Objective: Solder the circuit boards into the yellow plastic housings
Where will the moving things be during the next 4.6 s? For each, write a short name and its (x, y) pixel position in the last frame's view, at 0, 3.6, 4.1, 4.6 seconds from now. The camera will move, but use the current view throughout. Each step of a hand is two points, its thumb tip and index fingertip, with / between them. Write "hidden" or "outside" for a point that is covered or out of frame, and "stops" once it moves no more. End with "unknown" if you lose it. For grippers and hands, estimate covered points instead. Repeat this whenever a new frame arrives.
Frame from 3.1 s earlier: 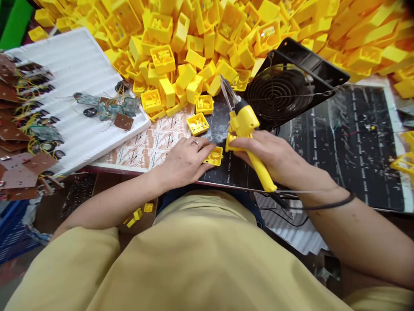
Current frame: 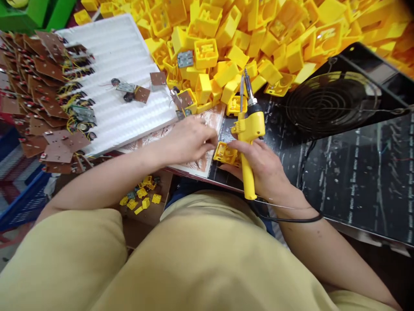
yellow soldering gun: (249, 134) hidden (308, 181) (271, 175)
left hand: (211, 143)/(210, 146) (219, 146)/(216, 150) (221, 142)/(220, 147) (219, 141)/(217, 144)

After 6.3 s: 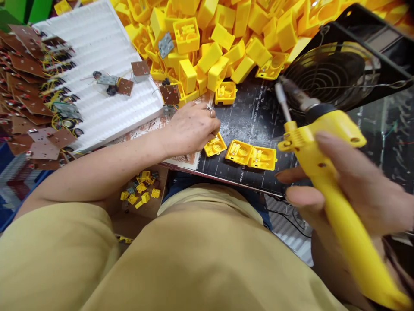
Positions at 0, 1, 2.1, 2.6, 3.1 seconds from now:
yellow soldering gun: (320, 151) hidden (262, 142) (274, 163) (288, 187)
yellow plastic housing: (215, 144) (225, 130) stops
yellow plastic housing: (239, 153) hidden (229, 157) (226, 154) (226, 154)
wired circuit board: (170, 95) (172, 66) hidden hidden hidden
left hand: (209, 131)/(214, 133) (182, 54)/(166, 56) (206, 144)/(204, 149) (211, 150)/(211, 154) (214, 146)/(212, 153)

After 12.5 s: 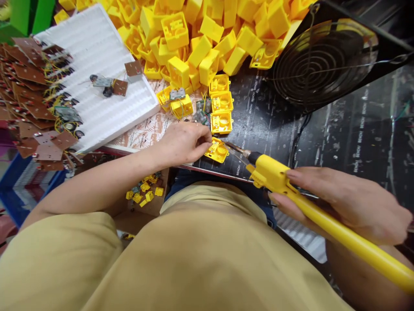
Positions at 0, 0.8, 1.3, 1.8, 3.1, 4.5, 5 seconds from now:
yellow soldering gun: (272, 175) (284, 168) (292, 163) (244, 133) (284, 122) hidden (250, 178)
yellow plastic housing: (217, 150) (219, 151) (220, 151) (217, 152) (244, 142) stops
yellow plastic housing: (182, 107) (182, 107) (182, 107) (182, 107) (203, 154) (210, 150) (210, 150)
left hand: (207, 142)/(206, 143) (206, 142)/(207, 144) (208, 143)/(207, 146) (164, 102)/(174, 90) (192, 146)/(210, 144) (195, 141)/(197, 145) (197, 141)/(197, 145)

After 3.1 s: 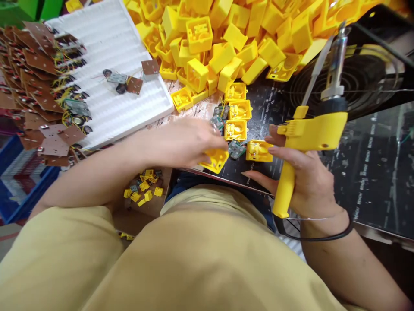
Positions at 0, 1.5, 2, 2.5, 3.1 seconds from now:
yellow soldering gun: (307, 136) hidden (266, 189) (268, 184) (306, 177)
left hand: (205, 151)/(222, 150) (207, 146)/(208, 150) (209, 145)/(208, 149) (210, 146)/(208, 151) (214, 142)/(212, 146)

